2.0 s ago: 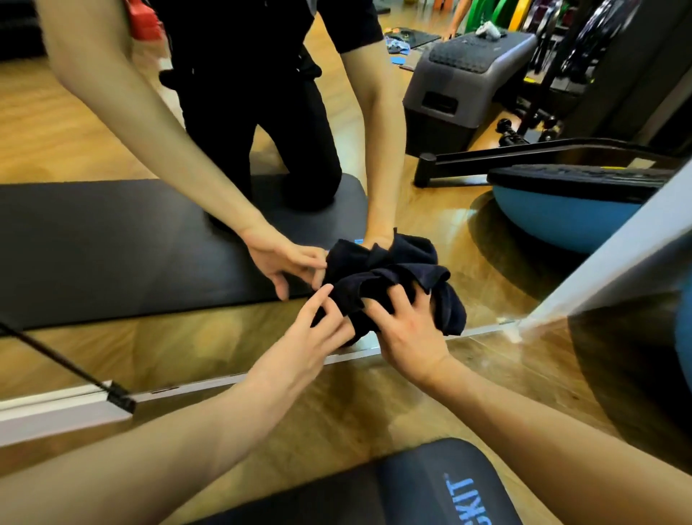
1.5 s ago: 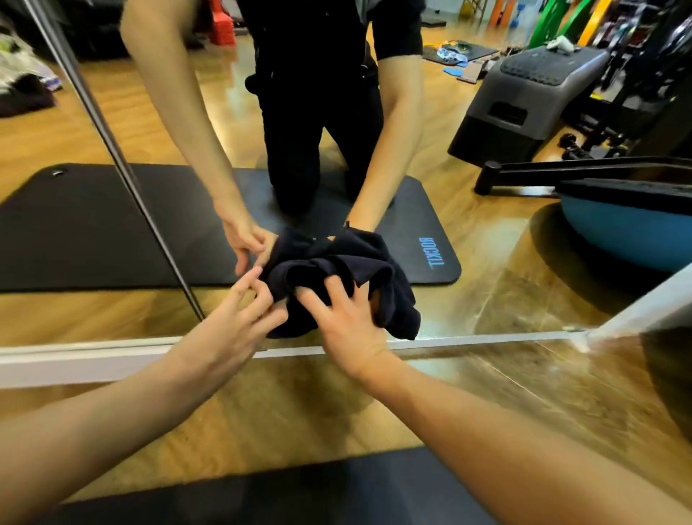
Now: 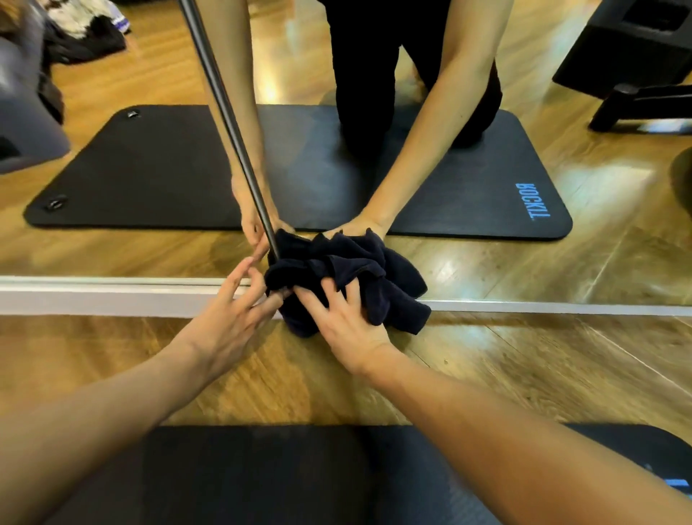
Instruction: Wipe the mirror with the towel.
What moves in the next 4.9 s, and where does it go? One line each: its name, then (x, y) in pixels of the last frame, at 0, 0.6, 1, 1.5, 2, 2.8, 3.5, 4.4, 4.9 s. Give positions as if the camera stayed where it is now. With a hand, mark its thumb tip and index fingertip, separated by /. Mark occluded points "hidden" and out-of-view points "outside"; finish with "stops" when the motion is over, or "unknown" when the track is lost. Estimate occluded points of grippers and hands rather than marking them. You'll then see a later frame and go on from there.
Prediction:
dark navy towel: (346, 281) (344, 212) (350, 267) (424, 279) (590, 296) outside outside hidden hidden
left hand: (259, 324)/(287, 287) (228, 275)/(246, 209) (271, 319)/(279, 269) (351, 338)/(370, 283) (515, 342)/(527, 300) outside outside unknown
right hand: (326, 314)/(300, 275) (314, 224)/(288, 196) (328, 287)/(303, 256) (415, 293)/(386, 276) (572, 304)/(551, 289) outside outside unknown

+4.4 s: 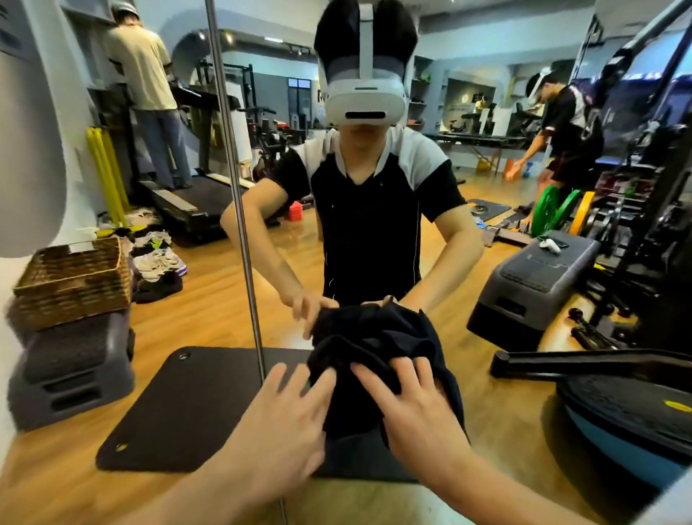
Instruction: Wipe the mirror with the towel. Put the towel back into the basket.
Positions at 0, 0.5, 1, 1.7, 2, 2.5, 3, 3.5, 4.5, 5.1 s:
dark navy towel: (378, 366) (435, 226) outside hidden hidden hidden hidden hidden hidden hidden
left hand: (319, 430)/(318, 378) (388, 313)/(381, 242) outside unknown
right hand: (397, 413)/(361, 364) (439, 277)/(413, 228) outside unknown

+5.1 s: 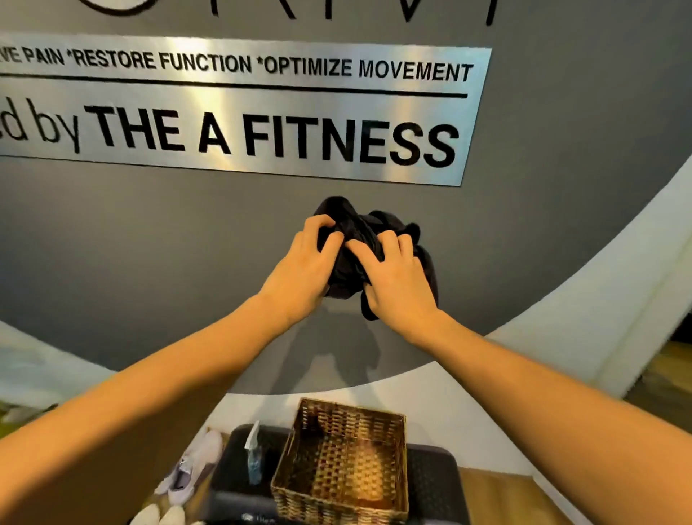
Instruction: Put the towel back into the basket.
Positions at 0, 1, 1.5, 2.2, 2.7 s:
dark navy towel: (370, 249) (343, 436) (348, 463) (347, 459) (350, 475)
left hand: (321, 276)/(336, 239) (326, 450)/(335, 432) (333, 473)/(326, 450) (328, 463)/(327, 457) (325, 470)/(319, 463)
right hand: (373, 288)/(357, 243) (348, 452)/(341, 432) (349, 470)/(361, 446) (357, 459)/(357, 448) (370, 472)/(380, 461)

